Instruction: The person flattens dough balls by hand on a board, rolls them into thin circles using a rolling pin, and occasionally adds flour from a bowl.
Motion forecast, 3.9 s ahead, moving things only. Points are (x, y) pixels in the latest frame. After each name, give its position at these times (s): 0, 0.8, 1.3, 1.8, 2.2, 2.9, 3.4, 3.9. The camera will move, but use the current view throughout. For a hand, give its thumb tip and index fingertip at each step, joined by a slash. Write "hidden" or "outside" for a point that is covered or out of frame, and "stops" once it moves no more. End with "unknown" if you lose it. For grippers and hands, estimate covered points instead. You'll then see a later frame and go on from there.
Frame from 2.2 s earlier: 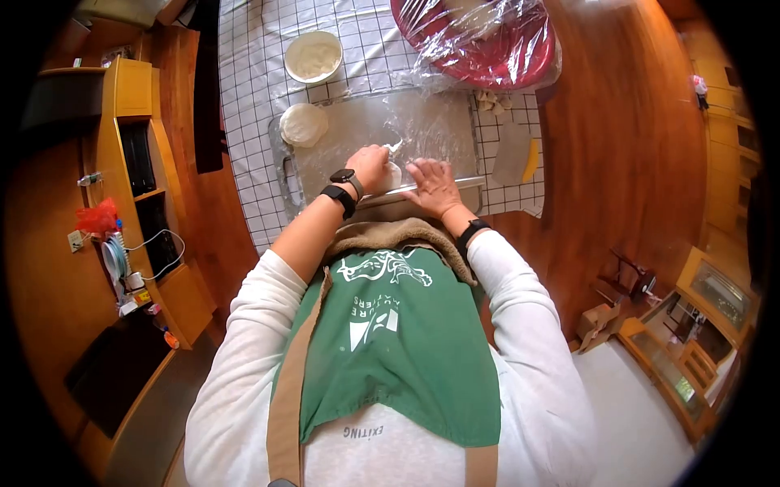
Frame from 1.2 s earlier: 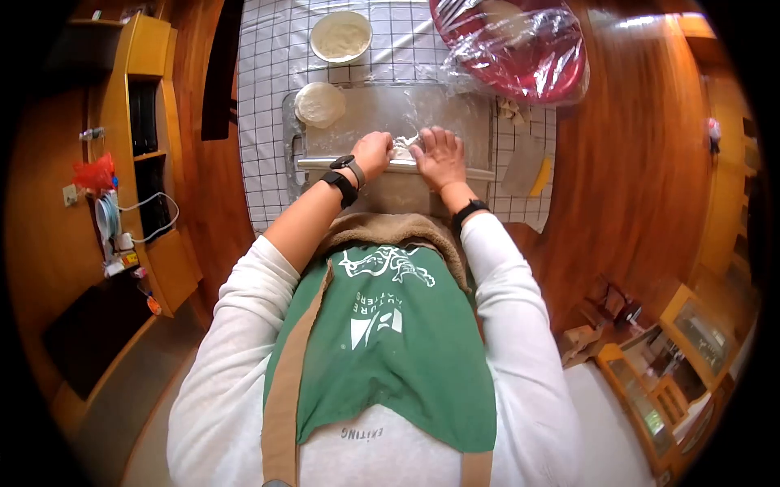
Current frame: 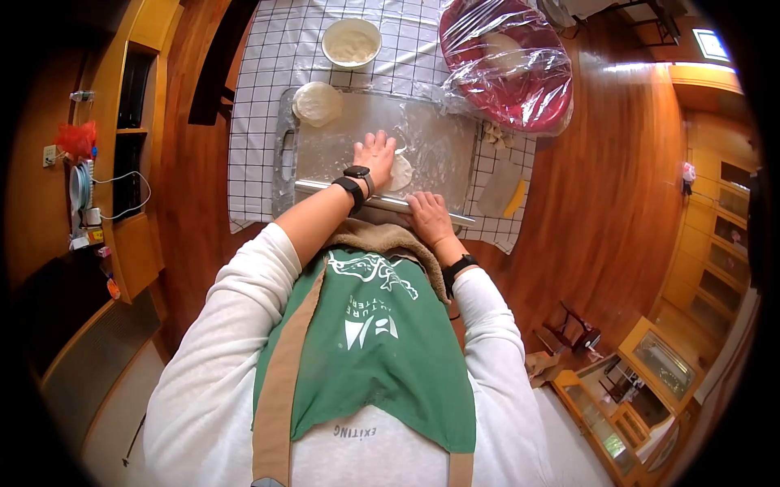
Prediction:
metal rolling pin: (385, 202) (390, 179) (389, 190) (386, 183) (383, 178) (389, 191) (391, 183) (381, 194)
thin round dough wrapper: (395, 173) (396, 168) (397, 174) (392, 167) (389, 165) (390, 164) (390, 148) (385, 158)
left hand: (387, 167)/(389, 145) (388, 162)/(395, 158) (393, 162)/(398, 157) (389, 158)/(389, 150) (376, 158)/(384, 151) (389, 157)/(385, 149) (382, 150)/(382, 140) (380, 157)/(378, 143)
right hand: (404, 212)/(409, 198) (408, 168)/(416, 157) (409, 178)/(421, 160) (404, 197)/(411, 182) (401, 183)/(405, 167) (400, 191)/(410, 170) (407, 201)/(413, 178) (404, 203)/(417, 179)

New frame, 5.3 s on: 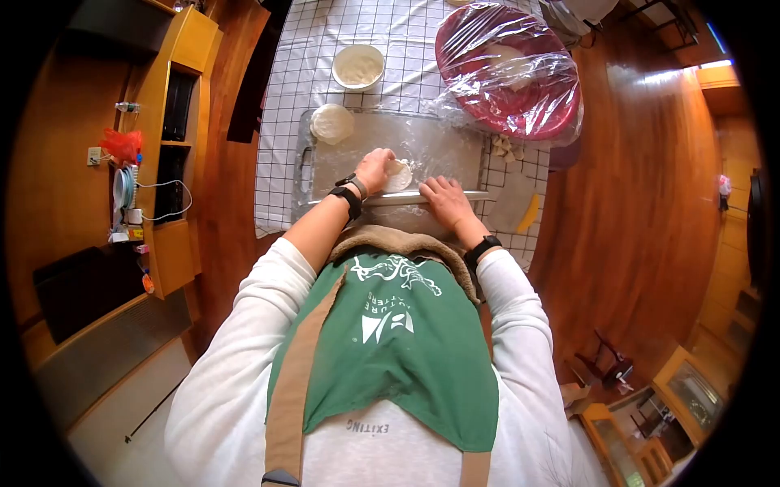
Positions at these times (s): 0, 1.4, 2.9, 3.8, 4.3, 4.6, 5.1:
metal rolling pin: (399, 200) (394, 192) (401, 198) (397, 191) (398, 197) (403, 196) (409, 186)
thin round dough wrapper: (396, 177) (399, 176) (398, 175) (401, 175) (366, 152) (336, 122) (333, 123)
left hand: (390, 167)/(397, 157) (395, 166)/(393, 160) (390, 169)/(387, 164) (402, 171)/(394, 167) (365, 144)/(366, 139) (330, 118)/(324, 108) (347, 157)/(315, 131)
right hand: (426, 205)/(424, 190) (404, 166)/(415, 149) (413, 204)/(417, 189) (401, 172)/(414, 161) (414, 205)/(416, 189) (413, 203)/(416, 187) (439, 172)/(474, 153)

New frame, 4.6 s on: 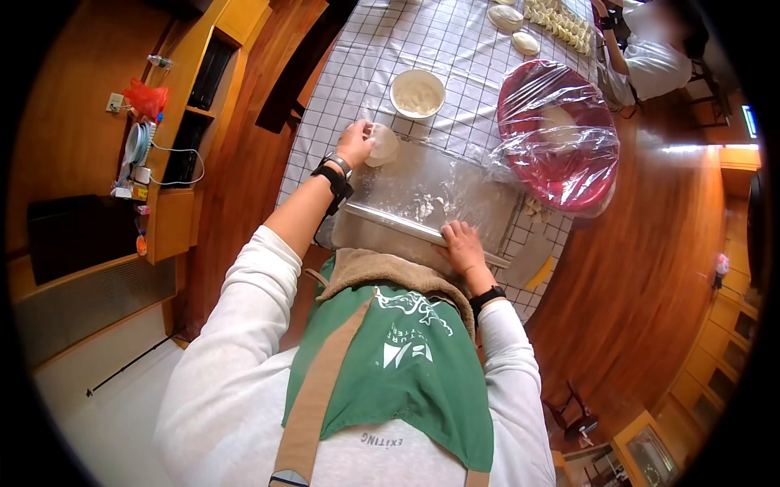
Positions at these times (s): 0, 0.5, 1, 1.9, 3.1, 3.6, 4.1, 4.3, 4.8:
metal rolling pin: (427, 233) (435, 223) (435, 223) (435, 223) (437, 226) (434, 230) (430, 234) (430, 248) (436, 250)
small dough piece: hidden hidden hidden hidden (489, 215) (436, 203) (417, 202) (418, 208) (423, 221)
left hand: (375, 138)/(372, 126) (391, 191)/(361, 151) (455, 202)/(423, 163) (421, 197)/(405, 158) (396, 209)/(396, 202) (436, 199)/(438, 202) (419, 203)/(421, 197) (416, 207)/(414, 202) (426, 222)/(419, 213)
right hand: (437, 244)/(444, 229) (473, 225)/(508, 212) (490, 205)/(503, 203) (536, 227)/(547, 227) (485, 210)/(492, 199) (436, 208)/(444, 194) (437, 242)/(441, 227) (436, 255)/(441, 240) (431, 246)/(438, 229)

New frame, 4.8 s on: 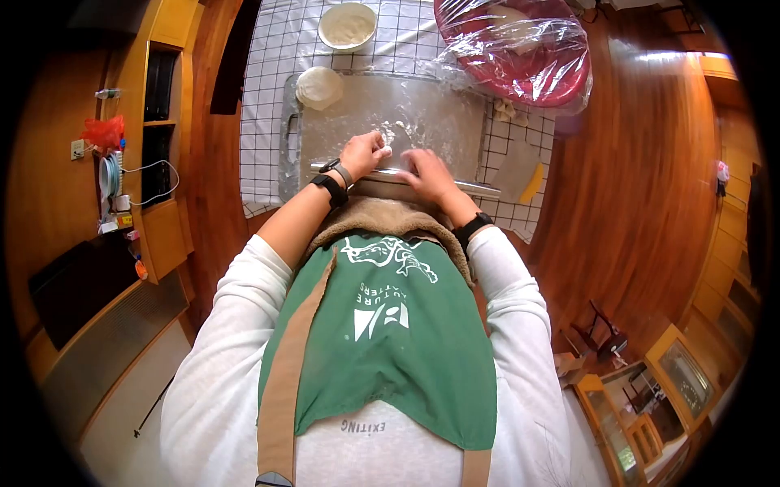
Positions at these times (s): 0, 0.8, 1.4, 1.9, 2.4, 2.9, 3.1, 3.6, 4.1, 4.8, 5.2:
left hand: (390, 151)/(381, 144) (387, 150)/(382, 144) (385, 139)/(380, 135) (388, 146)/(383, 139) (387, 147)/(385, 140) (391, 147)/(384, 143) (392, 140)/(383, 137) (396, 148)/(390, 143) (389, 144)/(381, 140) (379, 149)/(376, 146) (360, 140)/(358, 127)
right hand: (401, 175)/(405, 155) (387, 145)/(395, 142) (396, 142)/(400, 143) (392, 140)/(396, 140) (392, 140)/(396, 139) (412, 193)/(413, 173) (413, 190)/(412, 169) (413, 190)/(412, 170) (412, 191)/(412, 169) (413, 188)/(414, 169) (406, 174)/(409, 158)

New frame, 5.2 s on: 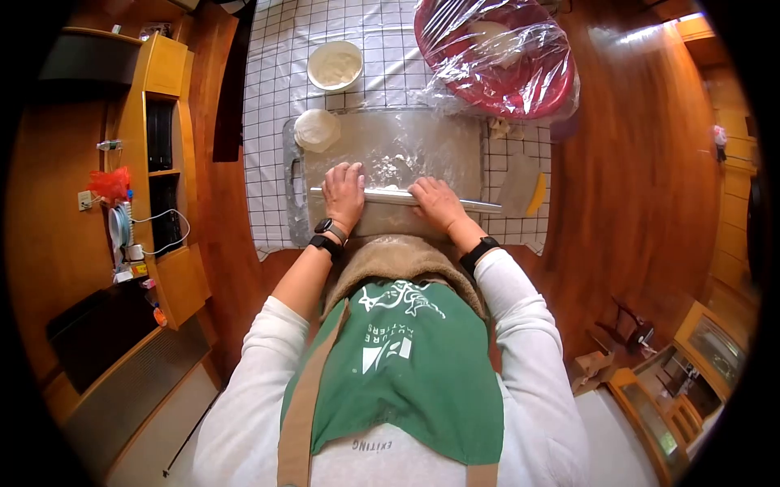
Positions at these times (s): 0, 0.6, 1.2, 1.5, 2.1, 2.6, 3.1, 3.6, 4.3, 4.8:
metal rolling pin: (405, 197) (408, 200) (424, 190) (441, 189) (418, 199) (409, 190) (406, 196) (434, 184) (442, 175) (439, 162)
small dough piece: (391, 192) (390, 189) (392, 196) (393, 193) (389, 192) (389, 192) (389, 192) (391, 194) (385, 185) (378, 179)
left hand: (362, 178)/(360, 165) (362, 180)/(354, 158) (381, 211)/(386, 197) (388, 207)/(386, 192) (357, 187)/(347, 175) (357, 169)/(347, 150) (355, 175)/(339, 152) (382, 201)/(382, 179) (377, 183)/(379, 172) (364, 181)/(336, 165)
right hand: (412, 206)/(413, 189) (406, 193)/(413, 169) (436, 202)/(437, 187) (447, 203)/(453, 186) (430, 212)/(433, 195) (412, 184)/(423, 161) (417, 173)/(428, 143) (440, 194)/(441, 179) (447, 194)/(454, 176) (446, 193)/(456, 175)

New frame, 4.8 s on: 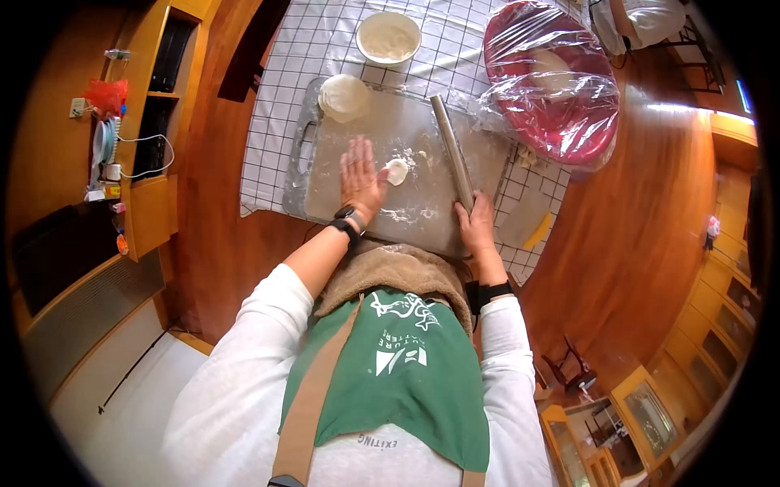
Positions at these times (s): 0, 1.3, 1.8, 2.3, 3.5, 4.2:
small dough piece: (396, 172) hidden (424, 175) (425, 173) (433, 158) (433, 171)
left hand: (380, 169)/(357, 143) (439, 190)/(438, 151) (414, 174)/(415, 153) (415, 168)/(418, 161) (423, 154)/(423, 150) (435, 175)/(425, 164)

